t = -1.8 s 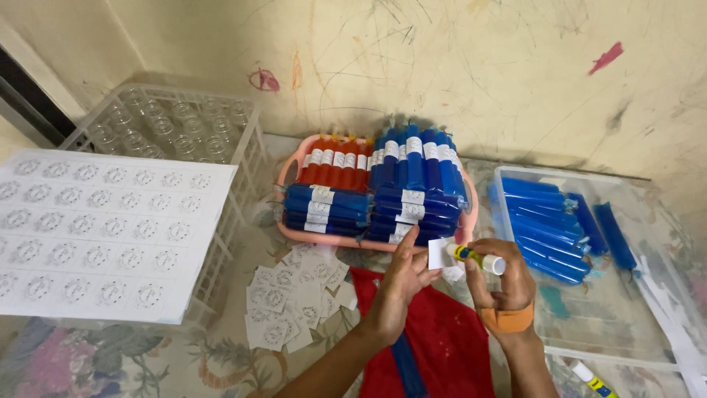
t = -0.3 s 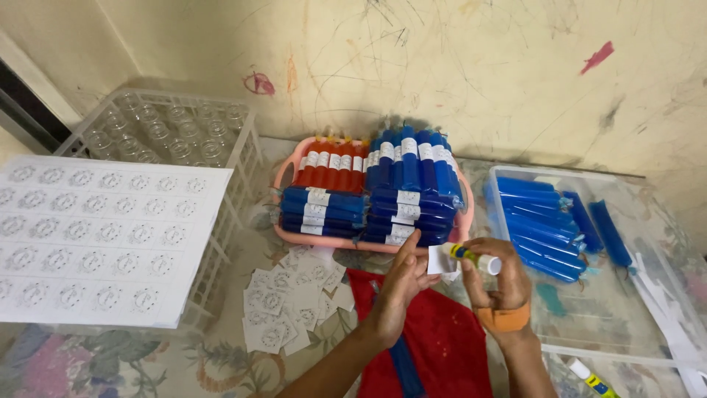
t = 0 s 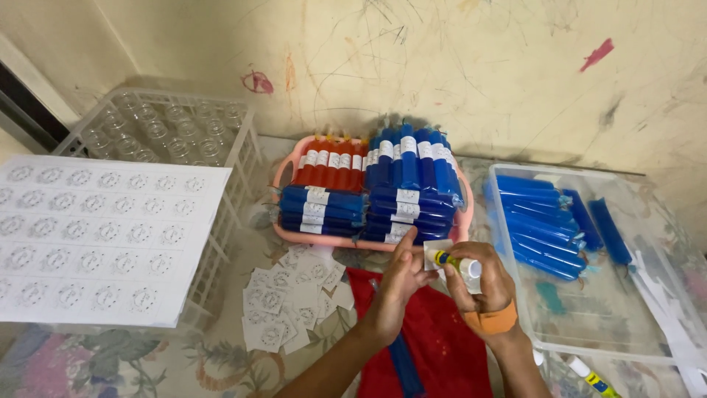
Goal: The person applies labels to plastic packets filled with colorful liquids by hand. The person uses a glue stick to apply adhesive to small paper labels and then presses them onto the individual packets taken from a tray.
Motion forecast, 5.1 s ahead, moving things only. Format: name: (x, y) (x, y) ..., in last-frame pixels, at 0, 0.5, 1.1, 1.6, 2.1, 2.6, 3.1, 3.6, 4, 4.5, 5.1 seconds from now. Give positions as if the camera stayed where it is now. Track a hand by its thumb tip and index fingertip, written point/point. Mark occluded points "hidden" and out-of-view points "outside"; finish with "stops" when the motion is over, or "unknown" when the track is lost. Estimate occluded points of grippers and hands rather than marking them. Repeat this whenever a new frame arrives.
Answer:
yellow and white glue stick: (458, 263) (496, 247) (467, 288) (467, 283) (477, 274) stops
small white paper label: (437, 254) (435, 252) (417, 236) (425, 254) (430, 281) (423, 299) (400, 306) (401, 320) (433, 278) (407, 299) (405, 308)
blue liquid packet: (403, 362) (403, 362) (403, 362) (403, 362) (403, 362) (403, 362) (403, 362) (403, 362) (403, 362) (403, 362) (421, 347)
left hand: (405, 254)/(413, 226) (395, 248)/(409, 223) (385, 240)/(392, 210) (402, 249)/(406, 216) (419, 261)/(423, 231) (423, 266)/(435, 241) (411, 255)/(423, 235) (417, 258)/(433, 243) (390, 237)/(398, 216) (378, 328)/(383, 322) (401, 322)/(396, 298)
right hand: (449, 265)/(456, 253) (490, 247)/(502, 238) (463, 292)/(468, 282) (460, 281)/(464, 272) (444, 266)/(429, 252) (443, 270)/(428, 262) (438, 297)/(434, 280) (409, 304)/(407, 305) (448, 280)/(448, 268) (420, 297)/(417, 293) (415, 304)/(413, 305)

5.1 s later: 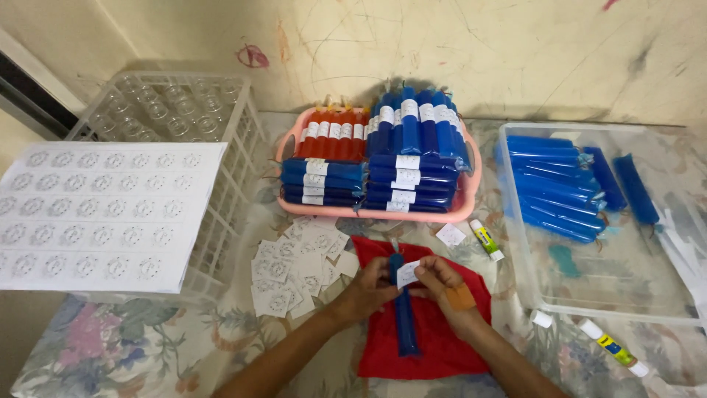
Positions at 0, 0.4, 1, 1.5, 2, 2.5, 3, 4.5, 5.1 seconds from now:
small white paper label: (408, 274) (428, 247) (413, 260) (404, 267) (404, 266) (405, 266) (401, 266) (405, 266) hidden
blue liquid packet: (403, 305) (393, 273) (386, 265) (383, 262) (387, 264) (389, 266) (388, 265) (393, 269) (401, 266)
left hand: (402, 287)/(398, 265) (395, 258)/(393, 240) (398, 259)/(400, 236) (393, 251)/(400, 233) (394, 261)/(403, 238) (391, 261)/(400, 238) (391, 260)/(401, 236) (391, 258)/(387, 242) (390, 260)/(410, 252)
right hand: (417, 270)/(416, 271) (438, 244)/(438, 243) (421, 258)/(422, 254) (414, 267)/(416, 260) (410, 266)/(412, 256) (409, 265)/(415, 254) (408, 263)/(408, 255) (402, 277)/(402, 256) (424, 265)/(403, 263)

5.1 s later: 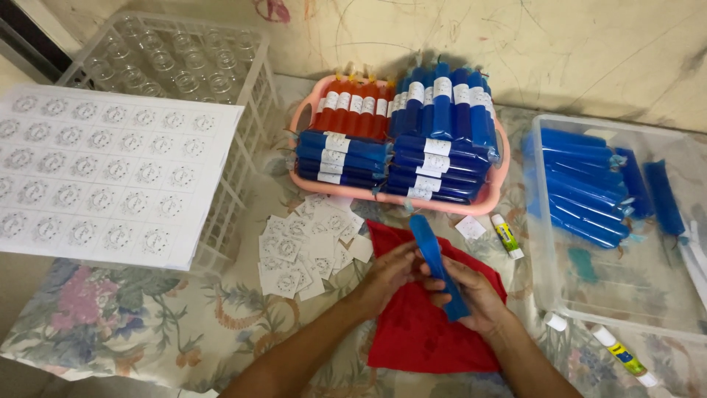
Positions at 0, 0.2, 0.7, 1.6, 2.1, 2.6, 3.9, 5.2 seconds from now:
small white paper label: hidden hidden hidden (431, 255) (422, 253) (408, 252) (409, 267) (405, 253)
blue liquid packet: (437, 266) (437, 271) (432, 280) (431, 255) (424, 255) (409, 262) (405, 279) (407, 262)
left hand: (411, 252)/(431, 244) (419, 260)/(435, 248) (420, 270)/(428, 257) (418, 254)/(423, 244) (409, 250)/(415, 237) (401, 240)/(410, 230) (410, 250)/(425, 251) (402, 249)/(402, 227)
right hand: (444, 259)/(421, 254) (443, 264)/(423, 262) (439, 266)/(417, 274) (420, 263)/(425, 239) (419, 271)/(425, 244) (424, 269)/(424, 249) (434, 290)/(418, 253) (404, 263)/(407, 242)

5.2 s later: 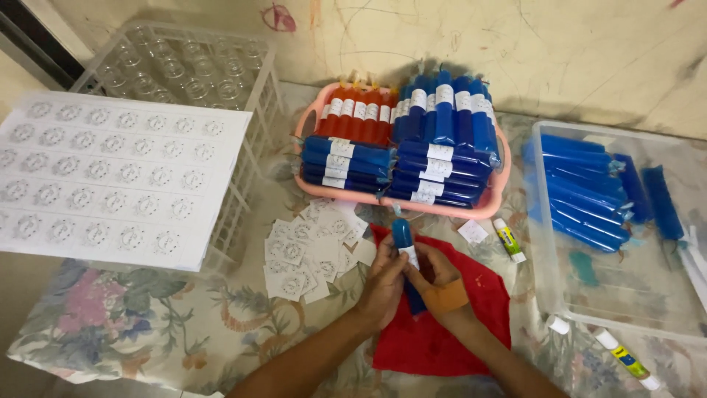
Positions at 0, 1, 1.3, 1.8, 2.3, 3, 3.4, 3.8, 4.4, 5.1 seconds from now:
small white paper label: (409, 256) (467, 94) (457, 95) (476, 103) (476, 103) hidden hidden hidden hidden hidden
blue liquid packet: (410, 265) (466, 107) (458, 108) (479, 114) stops
blue liquid packet: (588, 237) (588, 237) (588, 237) (588, 237) (588, 237) (588, 237) (585, 231) (597, 217) (587, 254) (431, 304)
left hand: (406, 252)/(405, 232) (399, 242)/(410, 226) (396, 240)/(408, 224) (398, 239)/(410, 222) (398, 241)/(408, 224) (394, 239)/(402, 222) (393, 239)/(401, 221) (395, 238)/(401, 222) (393, 241)/(401, 222) (399, 244)/(403, 216)
right hand: (407, 267)/(410, 246) (464, 100)/(470, 107) (455, 97)/(465, 98) (479, 97)/(478, 97) (529, 114)/(524, 110) (597, 225)/(598, 224) (587, 246)/(597, 232) (617, 224)/(621, 218) (609, 256)/(605, 243) (471, 259)/(465, 246)

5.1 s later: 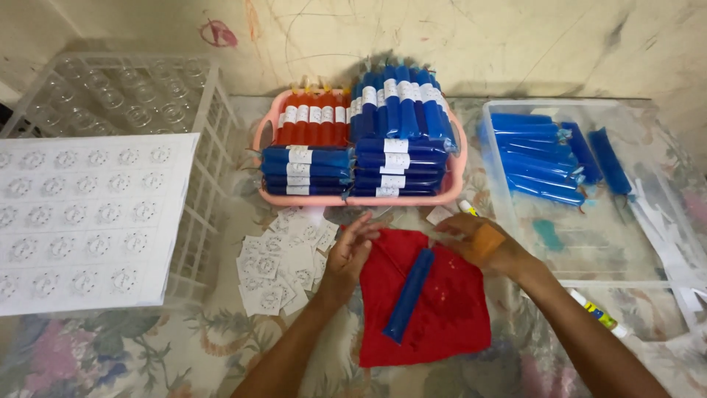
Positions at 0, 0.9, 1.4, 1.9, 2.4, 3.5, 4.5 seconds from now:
blue liquid packet: (409, 294) (409, 294) (405, 305) (405, 318) (401, 316) (399, 292) (399, 292)
red cloth: (422, 298) (404, 301) (402, 306) (407, 312) (404, 311) (400, 301) (403, 298)
left hand: (370, 244)/(371, 216) (379, 255)/(376, 240) (383, 262)/(373, 272) (405, 311)/(404, 307) (399, 307)/(398, 301) (388, 321)/(399, 306) (385, 255)/(380, 235)
right hand: (442, 246)/(436, 234) (422, 274)/(414, 253) (414, 285)/(402, 261) (424, 302)/(416, 277) (419, 289)/(417, 257) (430, 304)/(429, 276) (422, 258)/(426, 243)

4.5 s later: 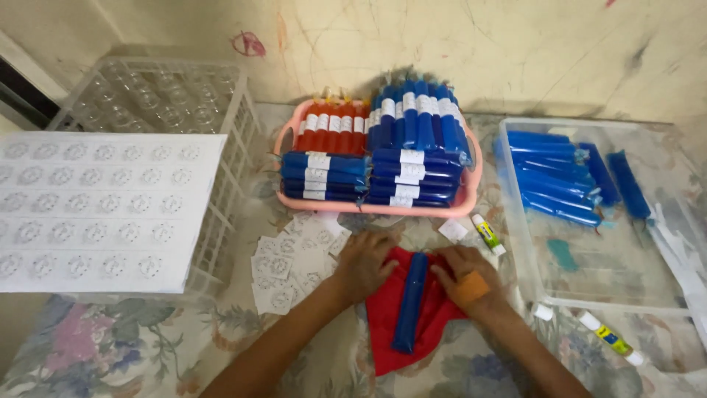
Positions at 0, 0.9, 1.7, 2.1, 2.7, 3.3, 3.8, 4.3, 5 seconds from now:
yellow and white glue stick: (488, 234) hidden (485, 230) (492, 236) (467, 241) (459, 226) (523, 196) (466, 254) (469, 256)
red cloth: (413, 307) (410, 292) stops
small white paper label: hidden hidden hidden (309, 220) (292, 212) (304, 216) (392, 202) (408, 214) (441, 231)
left hand: (397, 263)/(393, 243) (309, 225)/(317, 210) (322, 237)/(318, 239) (302, 222)/(300, 219) (291, 211)/(279, 234) (320, 213)/(336, 209) (420, 210)/(447, 188) (400, 204)/(413, 164) (417, 215)/(435, 185)
right hand: (434, 269)/(438, 255) (467, 301)/(463, 300) (482, 231)/(481, 222) (487, 239)/(493, 214) (465, 250)/(462, 232) (458, 229)/(457, 215) (555, 189)/(528, 183) (467, 229)/(446, 220) (455, 231)/(454, 235)

